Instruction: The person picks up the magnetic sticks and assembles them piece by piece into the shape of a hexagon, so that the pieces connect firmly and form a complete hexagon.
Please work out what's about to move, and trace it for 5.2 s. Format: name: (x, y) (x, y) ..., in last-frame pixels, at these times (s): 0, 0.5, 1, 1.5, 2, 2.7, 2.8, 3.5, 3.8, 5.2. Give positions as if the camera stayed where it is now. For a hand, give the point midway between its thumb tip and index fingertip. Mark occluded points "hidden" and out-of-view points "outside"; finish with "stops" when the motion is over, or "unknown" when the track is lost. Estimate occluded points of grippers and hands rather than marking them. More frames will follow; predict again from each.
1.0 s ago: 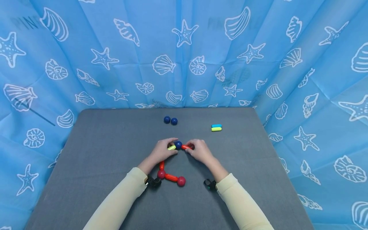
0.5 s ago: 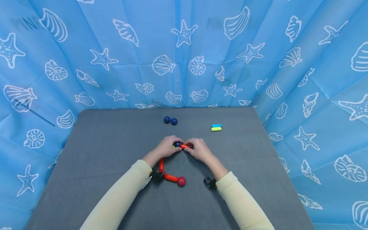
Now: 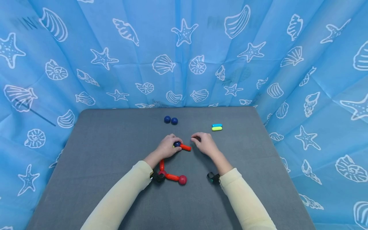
red magnetic stick: (186, 148) (185, 146) (184, 145) (185, 145) (184, 145) (182, 145) (182, 144) (182, 146) (181, 146) (177, 147)
dark blue magnetic ball: (174, 121) (174, 121) (174, 121) (174, 121) (175, 123) (187, 132) (189, 134) (191, 145) (191, 145) (186, 147)
right hand: (194, 138) (193, 127) (185, 124) (179, 121) (179, 122) (189, 130) (191, 133) (194, 146) (193, 145) (219, 130)

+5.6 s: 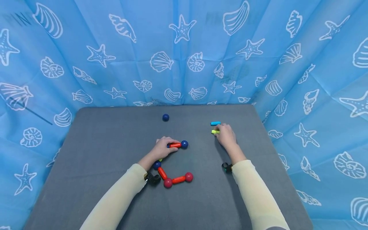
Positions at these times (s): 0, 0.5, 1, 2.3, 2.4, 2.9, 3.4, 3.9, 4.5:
dark blue magnetic ball: (185, 144) (183, 143) (180, 143) (177, 142) (177, 142) (174, 141) stops
yellow-green magnetic stick: (215, 132) (196, 143) (188, 144) (183, 143) stops
dark blue magnetic ball: (166, 118) (166, 118) (166, 118) (166, 118) (166, 118) (166, 118) (166, 118) (172, 121) (186, 130)
right hand: (218, 132) (198, 144) (190, 146) (186, 145) (185, 145) (189, 130) (175, 118) (173, 122) (188, 130)

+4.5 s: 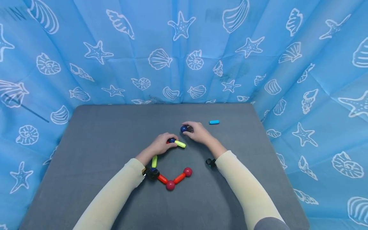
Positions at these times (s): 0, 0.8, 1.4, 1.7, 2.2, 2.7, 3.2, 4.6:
dark blue magnetic ball: (184, 129) (188, 147) stops
light blue magnetic stick: (214, 122) (214, 122) (214, 122) (213, 122) (213, 125) (203, 135) (193, 155) (188, 156)
left hand: (182, 143) (181, 143) (181, 143) (181, 143) (181, 143) (181, 143) (181, 143) (190, 171)
right hand: (186, 129) (191, 147) (212, 126) (216, 122) (217, 125) (207, 134) (197, 155) (192, 155)

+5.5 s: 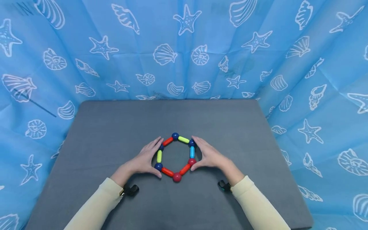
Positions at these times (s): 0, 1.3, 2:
magnetic stick and ball assembly: (176, 157) (179, 148) (179, 148)
red magnetic stick: (167, 141) (171, 134) (171, 133)
dark blue magnetic ball: (175, 136) (178, 130) (178, 129)
yellow-green magnetic stick: (183, 139) (186, 133) (186, 133)
light blue magnetic stick: (192, 152) (195, 145) (195, 145)
left hand: (167, 157) (172, 147) (170, 145)

